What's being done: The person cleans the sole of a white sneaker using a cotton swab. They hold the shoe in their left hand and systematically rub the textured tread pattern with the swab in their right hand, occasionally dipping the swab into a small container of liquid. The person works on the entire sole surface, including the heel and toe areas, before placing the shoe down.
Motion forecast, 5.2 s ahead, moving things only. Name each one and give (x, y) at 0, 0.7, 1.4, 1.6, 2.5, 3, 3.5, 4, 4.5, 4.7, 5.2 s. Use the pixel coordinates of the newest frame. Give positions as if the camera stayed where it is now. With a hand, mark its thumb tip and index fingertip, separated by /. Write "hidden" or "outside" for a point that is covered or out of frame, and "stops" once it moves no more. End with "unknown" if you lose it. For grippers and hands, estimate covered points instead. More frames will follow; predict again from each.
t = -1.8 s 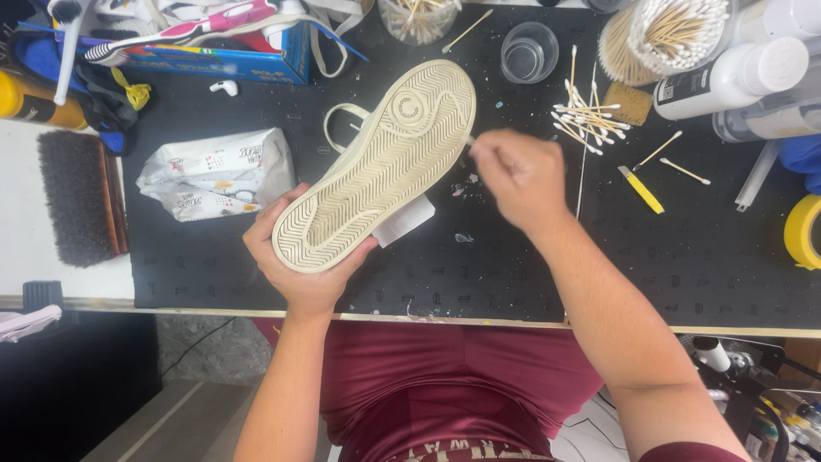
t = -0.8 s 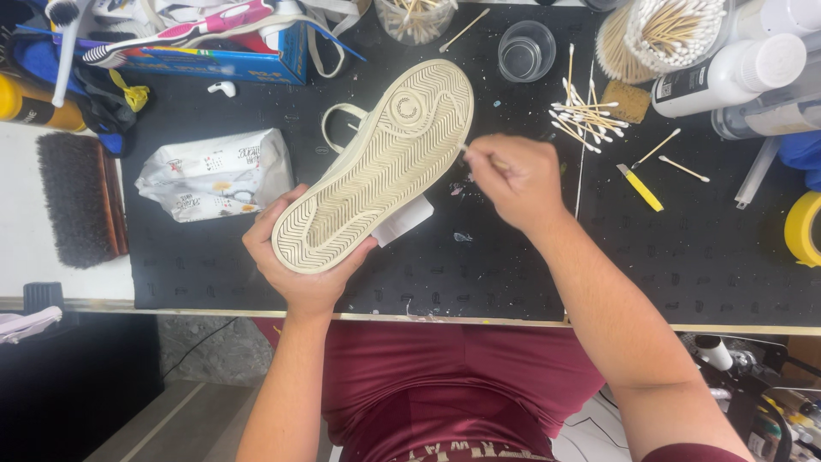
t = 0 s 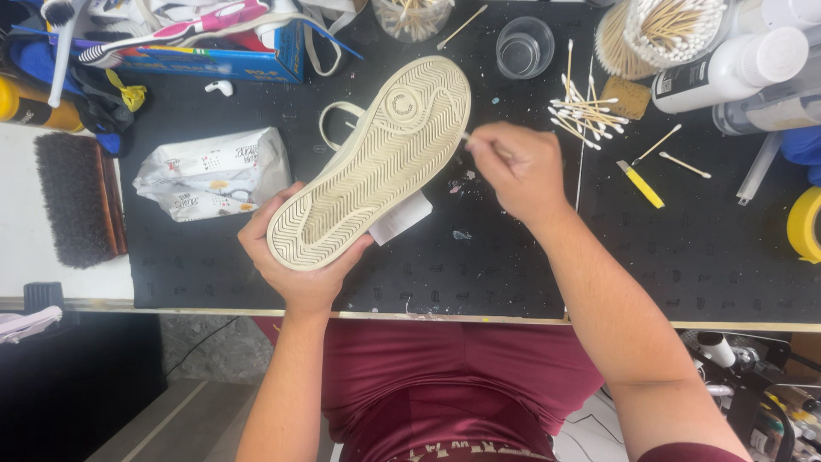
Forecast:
wooden cotton swab: (489, 146) (487, 148) (490, 150) (481, 162) (526, 90) (482, 150) (483, 149) (482, 149) (479, 156) (470, 166) (470, 169)
right hand: (479, 137)/(474, 139) (471, 148)/(468, 147) (472, 153)/(470, 153) (473, 152)/(475, 154) (516, 91)/(515, 90) (474, 145)/(470, 149) (467, 151)/(466, 155) (469, 151)/(468, 153) (463, 155)/(466, 154) stops

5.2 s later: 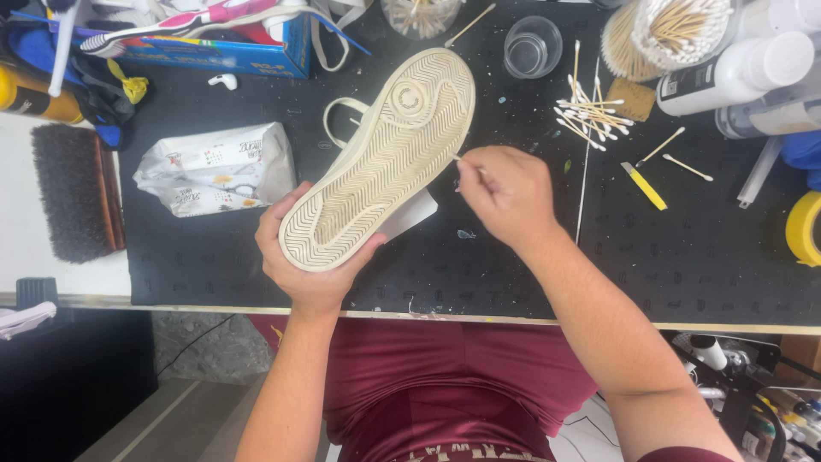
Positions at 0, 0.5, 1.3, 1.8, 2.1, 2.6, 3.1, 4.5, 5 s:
wooden cotton swab: (477, 169) (480, 166) (507, 125) hidden hidden hidden hidden hidden hidden
wooden cotton swab: hidden hidden hidden hidden hidden (605, 110) (564, 58) (502, 150) (501, 150)
right hand: (468, 157)/(471, 156) (470, 156)/(475, 155) (497, 120)/(498, 121) (553, 23)/(556, 15) (596, 117)/(600, 107) (608, 113)/(611, 113) (566, 64)/(558, 58) (485, 153)/(489, 152) (483, 153)/(486, 154)

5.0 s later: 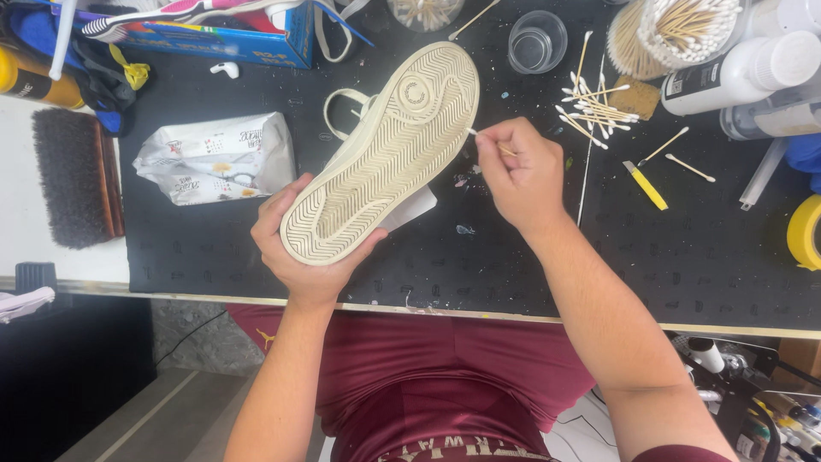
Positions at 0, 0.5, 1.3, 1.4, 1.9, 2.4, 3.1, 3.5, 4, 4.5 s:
wooden cotton swab: (495, 144) (494, 144) (553, 44) (553, 42) (509, 131) (496, 151) (479, 168) (559, 48) (512, 106) (493, 136)
left hand: (383, 234)/(286, 196) (384, 234)/(287, 196) (383, 232)/(283, 194) (383, 233)/(284, 194) (378, 232)/(292, 192) (383, 236)/(296, 198) (383, 233)/(307, 188) (380, 235)/(299, 183) (388, 230)/(308, 176) (390, 231)/(309, 182)
right hand: (477, 146)/(480, 147) (477, 147)/(482, 150) (549, 49)/(555, 52) (546, 42)/(555, 46) (499, 123)/(501, 124) (485, 143)/(486, 142) (472, 160)/(480, 152) (544, 46)/(555, 52) (508, 97)/(512, 94) (480, 132)/(482, 127)

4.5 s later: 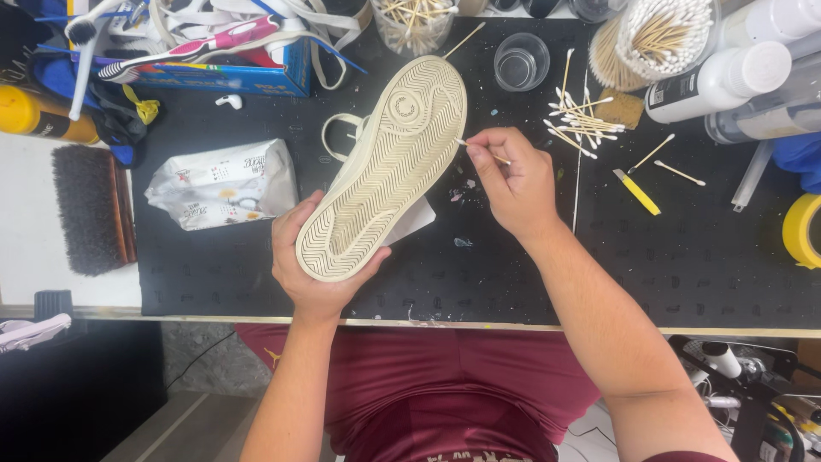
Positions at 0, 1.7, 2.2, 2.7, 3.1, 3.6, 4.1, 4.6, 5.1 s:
white sneaker: (384, 168) (389, 153) (385, 160) (399, 157) (387, 158) (381, 157) (381, 161) (388, 159) (392, 163)
wooden cotton swab: (485, 153) (454, 181) (452, 185) (463, 183) (457, 179) (554, 59) (542, 55) (487, 155) (488, 153)
right hand: (472, 150)/(474, 145) (407, 186)/(433, 179) (405, 196)/(434, 189) (416, 196)/(443, 187) (428, 187)/(441, 190) (548, 68)/(554, 52) (538, 57)/(546, 58) (478, 154)/(478, 151) (476, 153)/(477, 150)

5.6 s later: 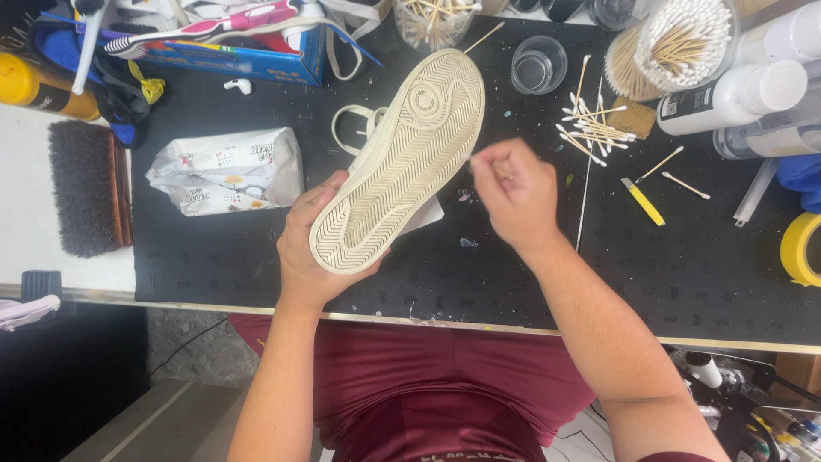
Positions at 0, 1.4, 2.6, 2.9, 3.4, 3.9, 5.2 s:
wooden cotton swab: (491, 167) (482, 179) (494, 165) (484, 175) (554, 107) (561, 66) (489, 166)
right hand: (478, 161)/(481, 162) (474, 165)/(477, 172) (479, 159)/(483, 167) (475, 162)/(481, 170) (538, 100)/(544, 108) (550, 61)/(559, 62) (474, 160)/(479, 171)

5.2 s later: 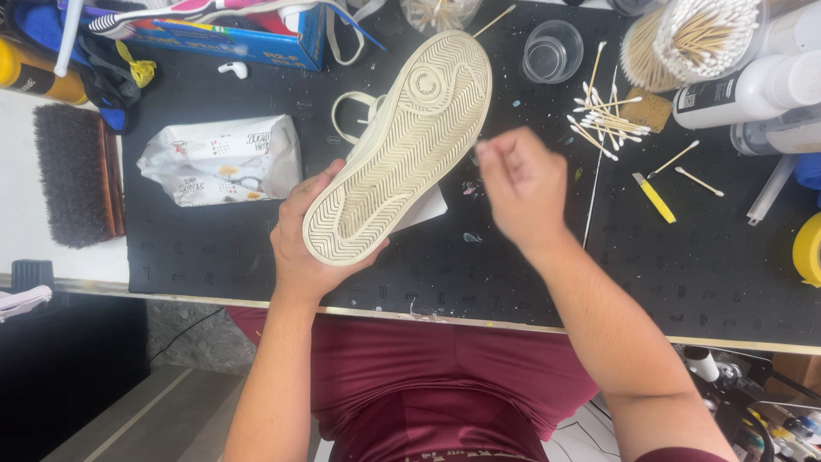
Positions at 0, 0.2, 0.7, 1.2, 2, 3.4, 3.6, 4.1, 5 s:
wooden cotton swab: (495, 158) (487, 167) (480, 175) (479, 176) (477, 175) (504, 156) (492, 163) (487, 168) (499, 152)
right hand: (479, 152)/(484, 163) (479, 150)/(485, 162) (474, 154)/(480, 167) (473, 155)/(479, 168) (471, 155)/(478, 168) (510, 156)/(519, 153) (496, 166)/(505, 160) (481, 159)/(485, 160) (486, 152)/(489, 155)

